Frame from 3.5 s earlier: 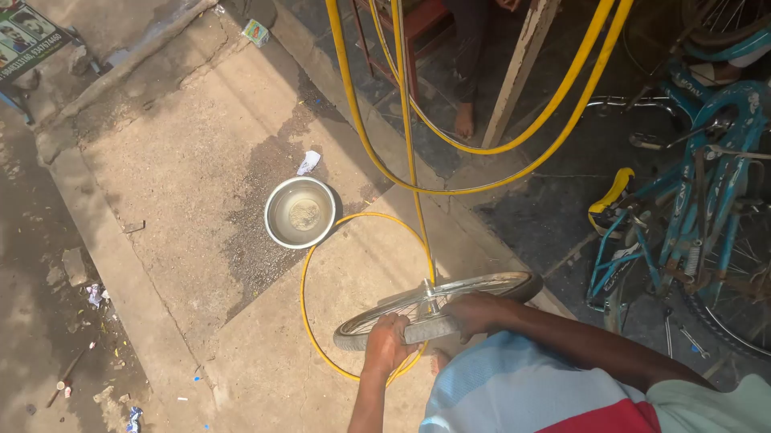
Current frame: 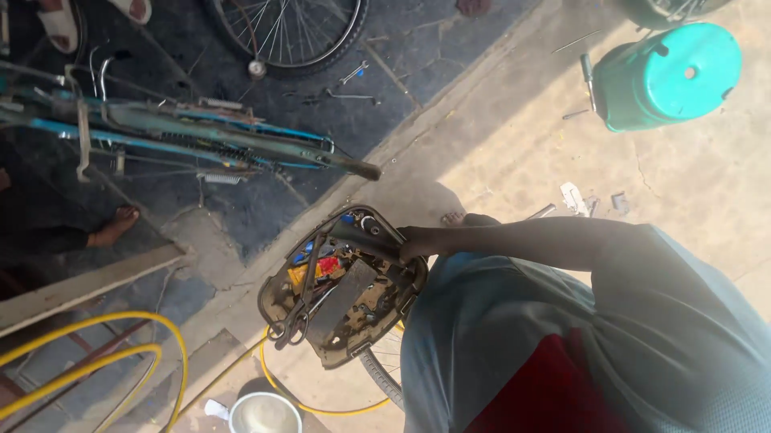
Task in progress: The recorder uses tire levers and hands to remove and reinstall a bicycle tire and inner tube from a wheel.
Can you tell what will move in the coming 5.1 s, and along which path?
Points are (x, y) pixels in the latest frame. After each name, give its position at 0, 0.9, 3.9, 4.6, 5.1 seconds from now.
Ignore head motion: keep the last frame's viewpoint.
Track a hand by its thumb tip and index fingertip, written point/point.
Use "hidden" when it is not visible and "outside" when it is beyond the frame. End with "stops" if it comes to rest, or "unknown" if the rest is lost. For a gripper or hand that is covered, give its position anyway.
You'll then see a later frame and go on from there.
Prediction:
bicycle wheel with grey tire: hidden (438, 249) (424, 167) (446, 161) (443, 183)
brown plastic tool tray: (343, 286) (559, 104) (502, 79) stops
green plastic stool: (669, 78) (669, 78) (536, 150) (529, 157) (529, 157)
right hand: (405, 263)/(384, 251) (584, 162)/(572, 155) (494, 171)/(483, 168) (451, 162)/(451, 158) (443, 129)/(440, 126)

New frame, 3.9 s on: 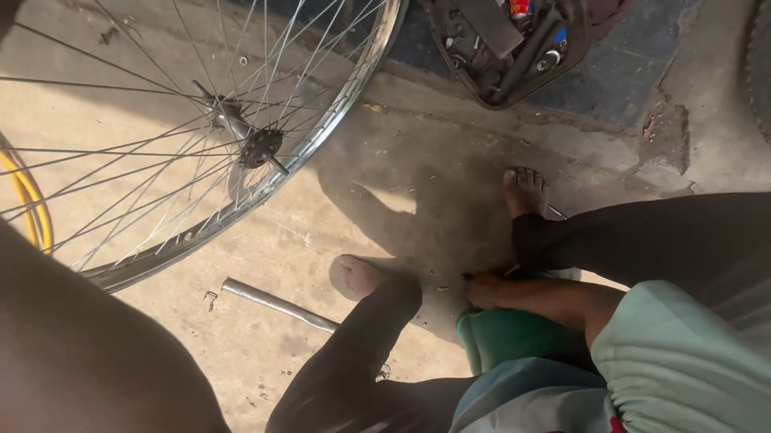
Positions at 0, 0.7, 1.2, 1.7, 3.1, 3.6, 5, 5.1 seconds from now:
bicycle wheel with grey tire: (235, 120) (250, 164) (234, 183) (214, 191) (236, 165) (167, 157) (204, 101) (213, 103)
green plastic stool: (512, 339) (497, 329) stops
red-handled screwdriver: (426, 118) (426, 118) (426, 118) (426, 118) (426, 118) hidden outside outside
left hand: (144, 12)/(83, 9) (183, 93)/(111, 106) (205, 89)/(146, 120) (206, 85)/(148, 94) (238, 47)/(180, 67) (146, 32)/outside (71, 30)/(44, 37) (58, 56)/(41, 61)
right hand: (462, 281)/(464, 263) (448, 209)/(456, 209) (480, 172)/(486, 165) (486, 289)/(485, 283) (487, 301)/(481, 290) (491, 202)/(491, 200) (459, 17)/outside (461, 19)/(491, 3)

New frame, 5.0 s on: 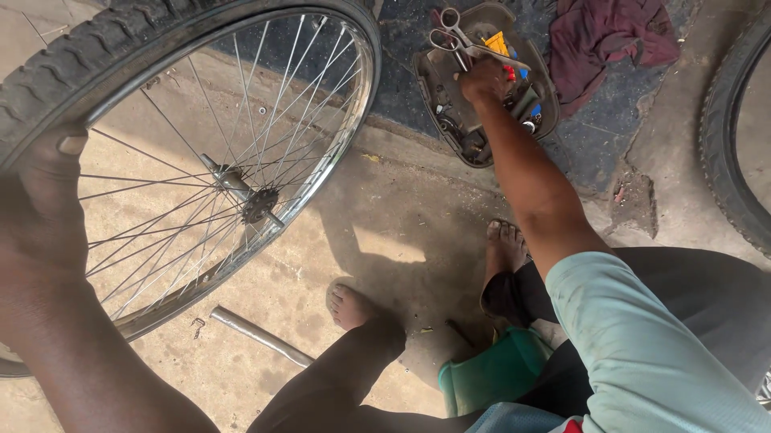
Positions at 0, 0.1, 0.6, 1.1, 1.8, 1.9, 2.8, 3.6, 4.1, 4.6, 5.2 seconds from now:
bicycle wheel with grey tire: (227, 178) (231, 174) (193, 222) (232, 289) hidden hidden (236, 380) (244, 391) (231, 395) outside (253, 310)
red-handled screwdriver: (455, 51) (458, 41) (462, 99) (440, 418) (424, 372) (424, 377) outside outside outside outside outside
metal tire lever with brown handle: hidden hidden hidden (443, 293) (428, 287) (420, 291) (425, 424) stops
left hand: (105, 124)/(61, 116) (81, 143)/(50, 134) (113, 164)/(22, 195) (164, 274)/(114, 279) unknown
right hand: (454, 74)/(485, 57) (455, 74)/(482, 61) (466, 101)/(470, 102) (468, 280)/(454, 261) (445, 271)/(438, 266) (439, 273)/(435, 263) (479, 356)/(441, 332) outside/(334, 386) (358, 414)/(337, 372) (361, 422)/(345, 386) outside/(273, 399)

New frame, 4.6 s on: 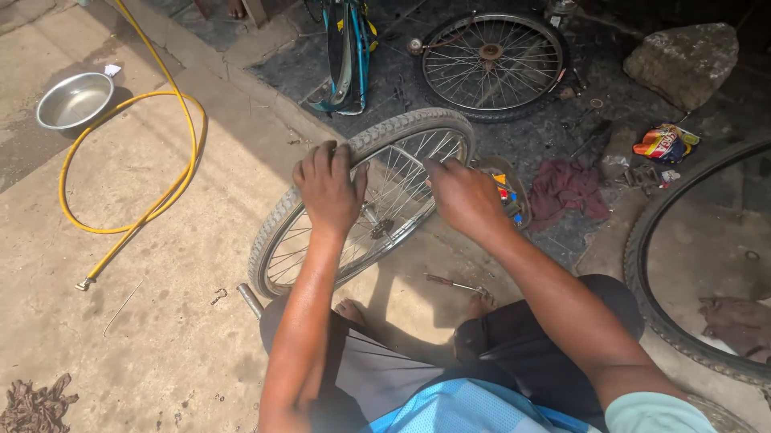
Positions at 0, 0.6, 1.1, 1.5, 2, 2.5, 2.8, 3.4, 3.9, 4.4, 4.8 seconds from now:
bicycle wheel with grey tire: (366, 204) (346, 176) (345, 175) (346, 176) (352, 171) (354, 170) (356, 170) (349, 189) (338, 191) (331, 172) (325, 157)
red-handled screwdriver: (424, 166) (386, 126) (379, 133) (382, 135) (390, 129) (393, 128) (394, 128) (393, 141) (400, 135) hidden hidden
left hand: (373, 168)/(351, 157) (383, 121)/(390, 109) (388, 120)/(395, 117) (393, 126)/(394, 125) (388, 120)/(398, 111) (393, 115)/(401, 112) (394, 117)/(402, 110) (386, 134)/(393, 123) (386, 177)/(385, 173) (410, 258)/(399, 254) (382, 252)/(383, 244)
right hand: (430, 182)/(428, 159) (409, 142)/(409, 130) (396, 160)/(400, 138) (408, 155)/(404, 131) (414, 154)/(411, 127) (417, 157)/(412, 125) (417, 155)/(413, 126) (416, 151)/(412, 140) (418, 144)/(421, 139) unknown

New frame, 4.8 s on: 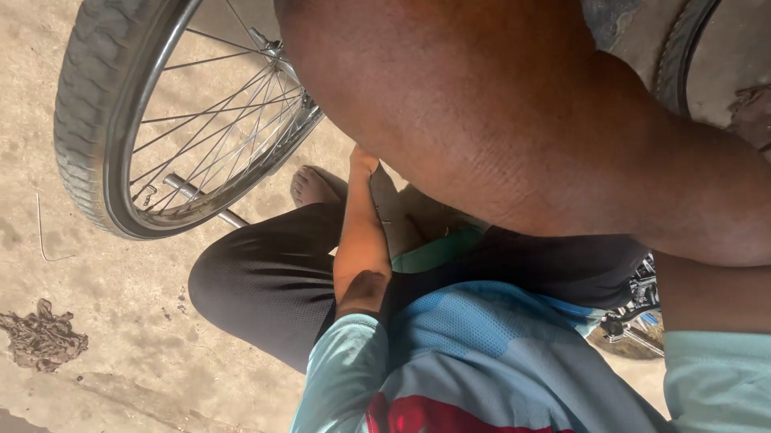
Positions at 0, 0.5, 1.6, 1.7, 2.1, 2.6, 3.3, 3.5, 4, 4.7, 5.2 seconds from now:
bicycle wheel with grey tire: (253, 54) (319, 67) (308, 29) (303, 25) (304, 30) outside (312, 60) (323, 66) (330, 70) (323, 56) (360, 66)
red-handled screwdriver: hidden hidden outside outside (331, 39) (323, 44) (356, 80) (379, 82) (408, 98) (411, 87) (431, 118)
metal tire lever with brown handle: (458, 152) (458, 152) (458, 152) (458, 152) (457, 128) (457, 116) outside outside outside outside (441, 9)
left hand: (382, 144)/(382, 134) (247, 6)/(238, 13) (335, 3)/outside outside outside outside outside outside (396, 20)/outside (390, 23)/(379, 17) (420, 55)/(408, 34)
right hand: (398, 112)/(394, 116) (397, 14)/outside (332, 29)/outside (328, 43)/(339, 1) (420, 125)/(425, 102) (464, 118)/(462, 118) outside outside outside outside (405, 33)/(417, 3)

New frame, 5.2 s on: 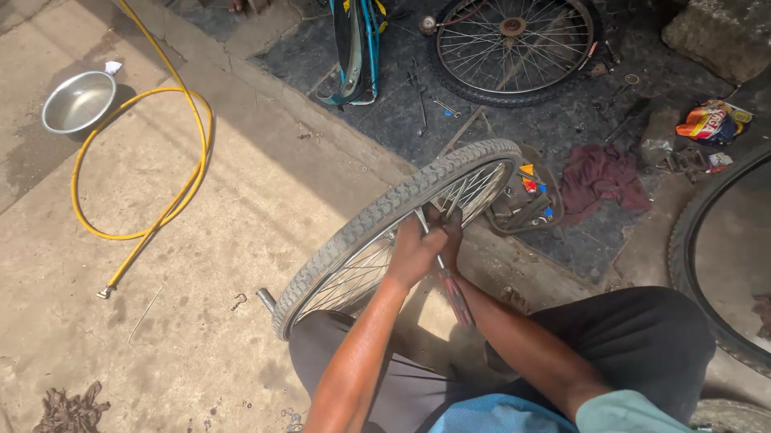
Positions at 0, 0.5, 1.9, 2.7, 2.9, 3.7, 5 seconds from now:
bicycle wheel with grey tire: (398, 235) (388, 234) (371, 233) (369, 230) (375, 236) (379, 235) (379, 217)
red-handled screwdriver: (445, 274) (417, 251) (445, 269) (387, 211) (387, 219) hidden hidden
metal tire lever with brown handle: (454, 207) (507, 202) (473, 170) (456, 187) (493, 197) (473, 240) (454, 161)
left hand: (439, 232)/(432, 219) (415, 221)/(411, 216) (441, 226)/(428, 193) (396, 199)/(392, 199) (396, 203)/(393, 202) (351, 229)/(328, 191) (404, 177)/(379, 165)
right hand: (429, 217)/(438, 201) (528, 228)/(510, 196) (508, 193)/(478, 157) (453, 196)/(457, 184) (497, 209)/(501, 203) (482, 257)/(484, 242) (477, 163)/(478, 161)

